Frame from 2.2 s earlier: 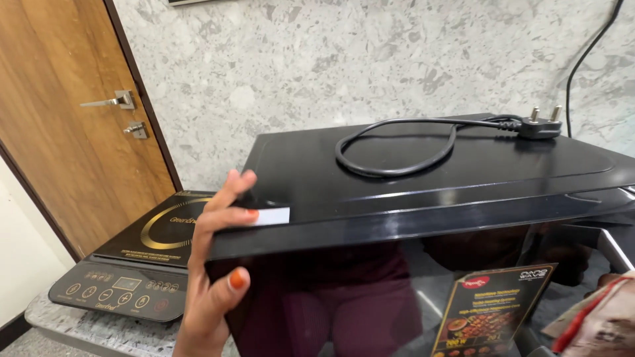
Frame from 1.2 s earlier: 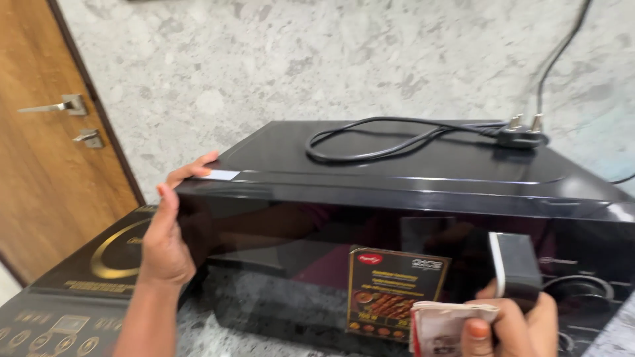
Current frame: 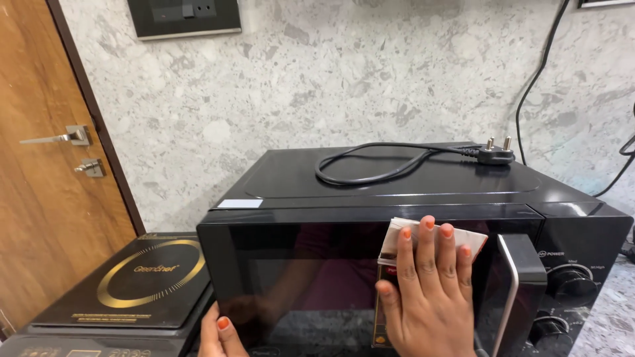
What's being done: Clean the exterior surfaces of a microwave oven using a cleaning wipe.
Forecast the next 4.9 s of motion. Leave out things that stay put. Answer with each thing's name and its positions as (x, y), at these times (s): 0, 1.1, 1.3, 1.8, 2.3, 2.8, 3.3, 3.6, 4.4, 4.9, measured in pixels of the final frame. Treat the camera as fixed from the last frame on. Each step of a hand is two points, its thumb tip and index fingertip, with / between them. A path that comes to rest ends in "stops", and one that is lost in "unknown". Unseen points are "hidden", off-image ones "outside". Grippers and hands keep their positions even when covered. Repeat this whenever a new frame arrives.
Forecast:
folded white and red cleaning wipe: (433, 248) (276, 250) (357, 247) (444, 253) (453, 254) (443, 262) (395, 263) (364, 260) (269, 285) (277, 343)
left hand: (220, 314)/(221, 295) (212, 326)/(233, 297) (216, 321)/(221, 299) (216, 319)/(220, 300) (215, 318)/(220, 300) (217, 320)/(219, 300) (220, 324)/(221, 297) (220, 321)/(220, 299) (207, 331)/(213, 302) (187, 351)/(215, 306)
right hand: (391, 275)/(403, 231) (266, 297)/(239, 257) (326, 292)/(312, 249) (411, 274)/(408, 234) (422, 282)/(420, 287) (435, 283)/(416, 249) (389, 281)/(366, 249) (359, 278)/(334, 245) (268, 313)/(245, 278) outside/(258, 352)

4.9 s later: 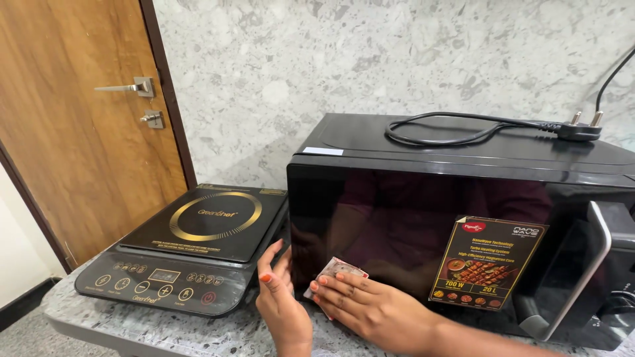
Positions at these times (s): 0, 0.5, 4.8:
folded white and red cleaning wipe: (335, 281) (364, 261) (484, 238)
right hand: (351, 312)/(319, 286) (388, 295)/(350, 275) (447, 260)/(451, 234)

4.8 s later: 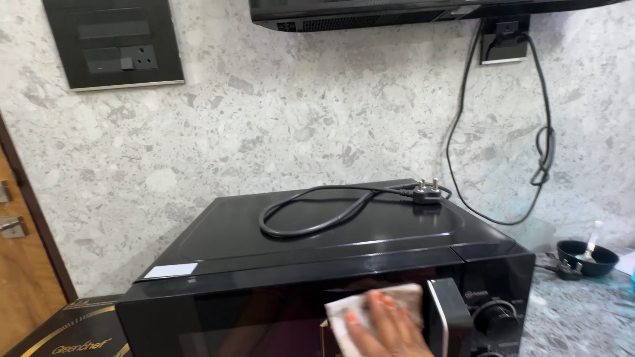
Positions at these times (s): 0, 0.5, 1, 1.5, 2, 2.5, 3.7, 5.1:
folded white and red cleaning wipe: (375, 315) (389, 309) (323, 320) (246, 329) (210, 334) (184, 339) outside outside
right hand: (346, 348)/(344, 318) (379, 323)/(365, 311) (318, 347)/(298, 310) (246, 354)/(224, 318) outside/(182, 327) outside/(158, 335) outside outside

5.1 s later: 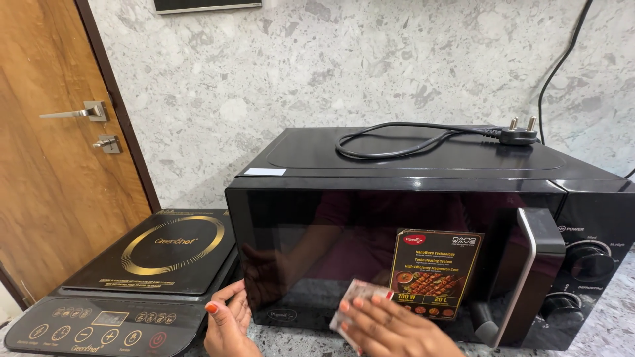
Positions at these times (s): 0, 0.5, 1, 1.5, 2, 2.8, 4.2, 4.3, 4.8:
folded white and red cleaning wipe: (360, 308) (383, 274) (412, 254) (402, 321) (351, 304) (264, 280) (322, 308) (334, 310) (395, 315)
right hand: (369, 337)/(350, 313) (393, 313)/(365, 284) (434, 275)/(399, 249) (410, 356)/(388, 330) (372, 345)/(339, 313) (281, 318)/(259, 290) (348, 340)/(320, 320) (362, 342)/(330, 325) (421, 356)/(382, 329)

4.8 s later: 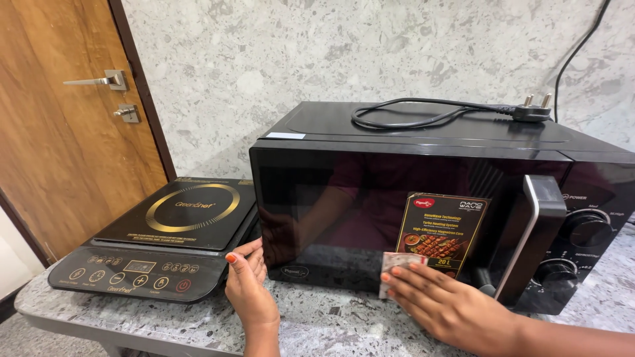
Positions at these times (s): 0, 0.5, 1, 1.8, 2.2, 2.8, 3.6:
folded white and red cleaning wipe: (402, 274) (387, 273) (299, 264) (304, 167) (330, 193) (322, 226) (469, 272)
left hand: (223, 256)/(256, 241) (223, 260)/(256, 243) (219, 261)/(254, 243) (215, 266)/(251, 248) (213, 266)/(251, 247) (224, 259)/(246, 243) (251, 258)/(246, 254)
right hand: (425, 313)/(389, 285) (414, 309)/(377, 283) (320, 296)/(301, 271) (325, 208)/(293, 188) (353, 235)/(317, 210) (351, 266)/(320, 242) (486, 330)/(450, 308)

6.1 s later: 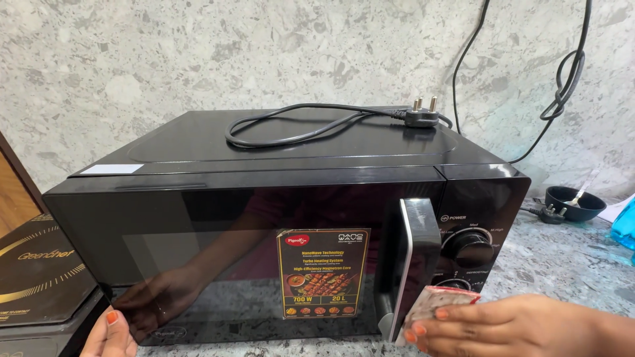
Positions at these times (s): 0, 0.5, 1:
folded white and red cleaning wipe: (437, 311) (453, 292) (495, 315)
left hand: (112, 317)/(119, 298) (127, 336)/(131, 318) (132, 334)/(135, 320)
right hand: (472, 341)/(434, 327) (483, 326)/(446, 313) (505, 339)/(477, 295)

